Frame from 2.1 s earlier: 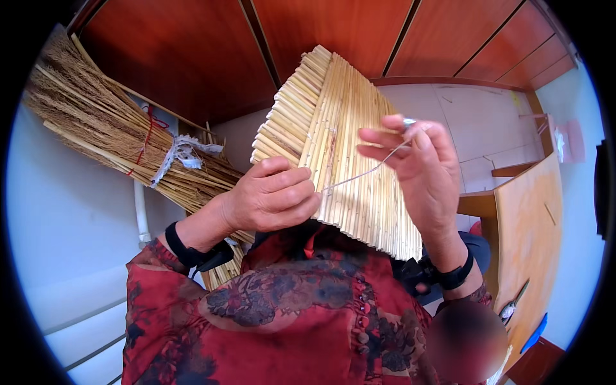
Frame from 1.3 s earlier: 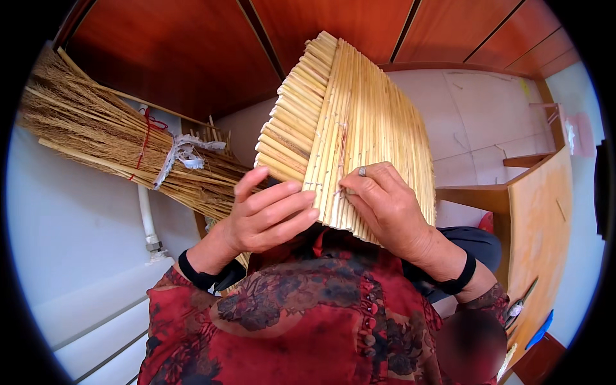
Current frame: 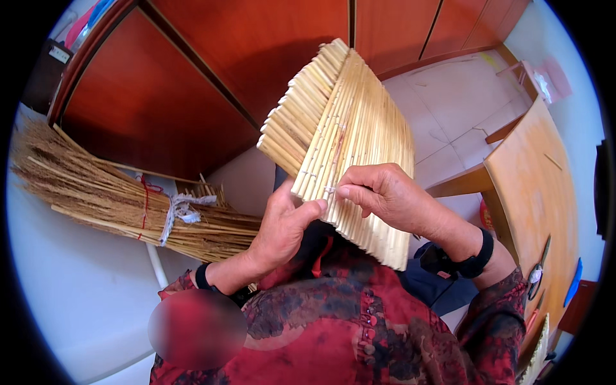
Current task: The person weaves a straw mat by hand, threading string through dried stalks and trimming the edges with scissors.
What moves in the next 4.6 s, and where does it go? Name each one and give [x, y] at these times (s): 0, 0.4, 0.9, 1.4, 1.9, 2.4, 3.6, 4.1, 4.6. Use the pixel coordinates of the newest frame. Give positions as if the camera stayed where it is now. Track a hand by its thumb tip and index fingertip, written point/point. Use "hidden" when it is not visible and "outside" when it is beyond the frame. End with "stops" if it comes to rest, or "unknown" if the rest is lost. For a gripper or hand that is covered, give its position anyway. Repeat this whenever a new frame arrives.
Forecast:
woven straw mat: [348, 146] [382, 132] [388, 129] [391, 126] [387, 130] [384, 126] [383, 129] [388, 130] [388, 131]
white string with needle: [331, 191] [360, 164] [370, 164] [377, 172] [395, 168] [366, 155] [365, 176] [351, 169] [354, 170]
left hand: [322, 203]/[326, 178] [345, 167]/[351, 148] [338, 162]/[344, 148] [348, 155]/[348, 140] [334, 146]/[337, 138] [326, 152]/[333, 144] stops
right hand: [343, 197]/[342, 198] [372, 169]/[373, 171] [395, 175]/[400, 175] [397, 203]/[401, 200] [432, 187]/[435, 183] [392, 148]/[393, 141] [369, 166]/[371, 142] [360, 158]/[359, 155] [364, 162]/[363, 159]

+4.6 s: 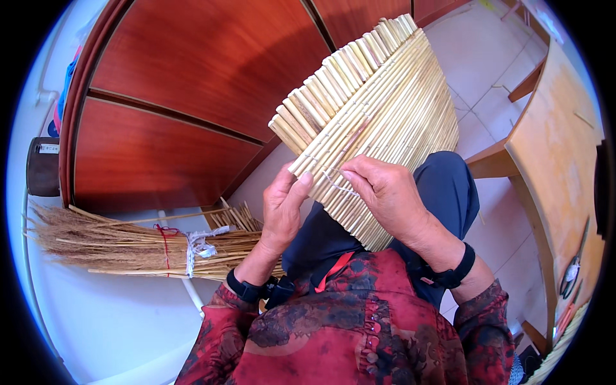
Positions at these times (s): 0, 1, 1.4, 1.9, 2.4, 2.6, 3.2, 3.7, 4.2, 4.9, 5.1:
woven straw mat: [375, 127] [372, 127] [372, 127] [370, 127] [367, 126] [364, 126] [377, 120] [395, 107] [393, 108] [401, 107] [402, 108]
white string with needle: [340, 187] [336, 187] [336, 185] [338, 187] [334, 180] [334, 178] [389, 181] [418, 180] [429, 183] [423, 186] [425, 188]
left hand: [304, 174]/[313, 157] [306, 177]/[312, 159] [308, 178]/[313, 160] [311, 177]/[315, 160] [323, 183]/[321, 163] [330, 189]/[321, 162] [370, 182]/[362, 160] [402, 193]/[382, 164] [398, 202]/[379, 163] stops
right hand: [350, 176]/[349, 170] [349, 186]/[334, 170] [345, 182]/[337, 173] [349, 180]/[337, 172] [350, 179]/[346, 175] [354, 177]/[349, 173] [397, 171]/[389, 162] [427, 178]/[418, 167] [436, 177]/[425, 167] [438, 181]/[424, 167] [437, 184]/[424, 171]

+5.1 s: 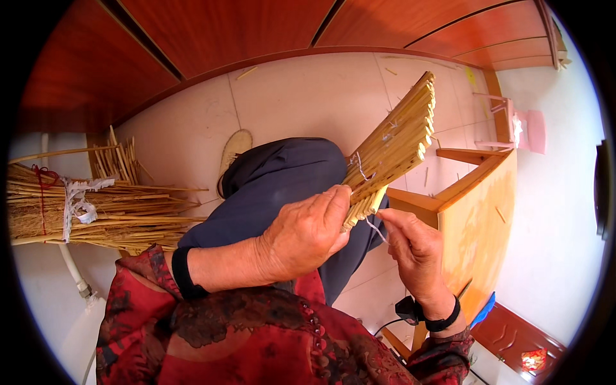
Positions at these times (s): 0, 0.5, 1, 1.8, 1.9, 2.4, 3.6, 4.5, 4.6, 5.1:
woven straw mat: [393, 147] [393, 145] [390, 145] [390, 142] [393, 142] [391, 142] [414, 145] [415, 295] [387, 286] [353, 237]
white string with needle: [375, 228] [374, 227] [376, 226] [372, 211] [373, 212] [368, 210] [382, 185] [424, 312] [391, 315] [348, 304]
left hand: [341, 230]/[346, 188] [340, 232]/[344, 187] [341, 233]/[345, 187] [345, 222]/[346, 188] [346, 217]/[347, 188] [343, 216]/[344, 186] [361, 199]/[370, 165] [357, 318]/[398, 322] [335, 319]/[367, 319] [314, 299]/[338, 290]
right hand: [386, 229]/[382, 214] [384, 223]/[378, 208] [383, 219]/[377, 207] [377, 204]/[381, 193] [379, 203]/[384, 186] [379, 204]/[402, 161] [450, 212]/[456, 196] [488, 325]/[490, 316] [441, 337]/[447, 333] [352, 310]/[359, 313]

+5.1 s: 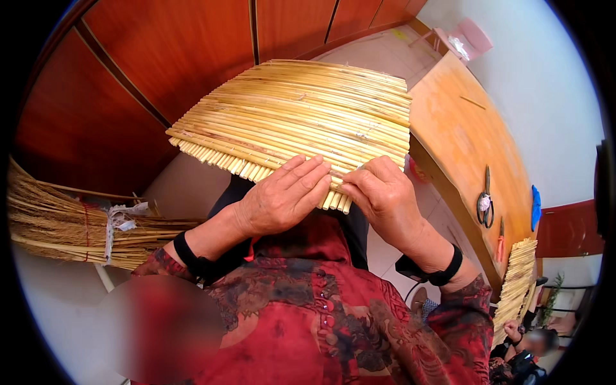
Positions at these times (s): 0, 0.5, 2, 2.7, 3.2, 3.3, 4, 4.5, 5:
woven straw mat: [303, 123] [291, 127] [324, 101] [399, 122] [402, 125] [401, 124] [406, 114] [379, 116] [383, 120]
white string with needle: [338, 183] [337, 187] [328, 178] [364, 173] [357, 170] [355, 171] [355, 176] [355, 180] [351, 176]
left hand: [313, 199]/[325, 177] [307, 196]/[323, 180] [275, 209]/[293, 195] [318, 170]/[335, 165] [322, 170]/[326, 166] [323, 167]/[325, 164] [333, 165]/[334, 162] [336, 169]/[339, 169] [336, 169]/[339, 169]
right hand: [348, 191]/[353, 186] [354, 186]/[354, 185] [385, 124]/[383, 115] [426, 175]/[425, 171] [423, 172]/[410, 167] [422, 172]/[408, 170] [347, 165]/[345, 152] [360, 187]/[363, 173] [364, 192]/[366, 191]

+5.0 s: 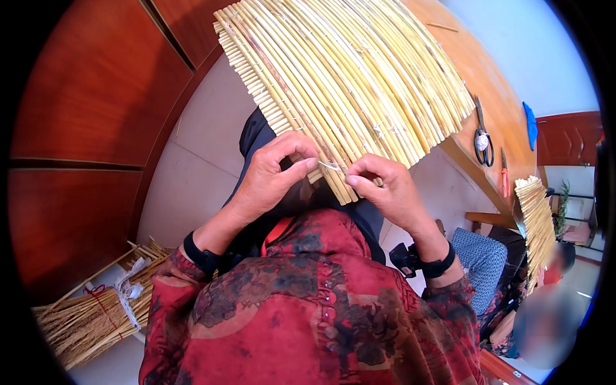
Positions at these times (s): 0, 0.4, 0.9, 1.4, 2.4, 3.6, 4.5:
woven straw mat: [348, 85] [348, 84] [347, 82] [357, 75] [350, 78] stops
white string with needle: [330, 166] [339, 163] [335, 174] [317, 165] [271, 164] [280, 168] [279, 181]
black scissors: [482, 137] [482, 137] [482, 137] [482, 137] [478, 136] [334, 176] [333, 214]
left hand: [310, 164]/[313, 162] [299, 155]/[301, 149] [316, 175]/[320, 161] [296, 169]/[301, 170] [278, 156]/[287, 161] [262, 169]/[268, 169] [261, 194]/[266, 193]
right hand: [350, 180]/[352, 177] [372, 179]/[372, 176] [353, 185]/[354, 179] [480, 138]/[481, 130] [485, 148]/[486, 140] [331, 190]/[323, 179] [331, 229]/[332, 229]

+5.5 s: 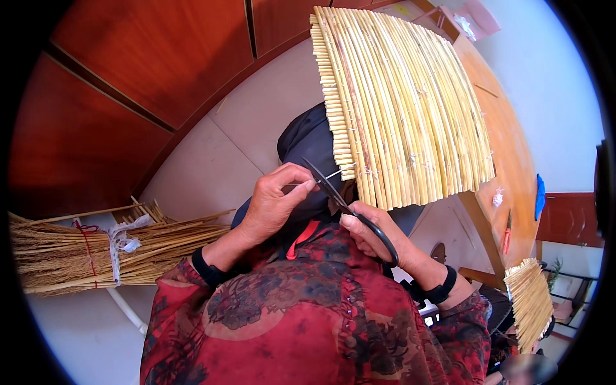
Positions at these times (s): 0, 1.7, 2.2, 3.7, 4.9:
white string with needle: [329, 176] [321, 172] [323, 171] [331, 161] [351, 151]
black scissors: [351, 212] [368, 217] [378, 223] [365, 182] [398, 168]
left hand: [310, 183]/[313, 187] [309, 178]/[310, 177] [308, 177]/[311, 173] [322, 171]/[325, 166] [360, 153]/[362, 153]
right hand: [341, 219]/[347, 228] [373, 224]/[358, 230] [394, 236]/[372, 243] [362, 196]/[363, 201] [409, 181]/[388, 174]

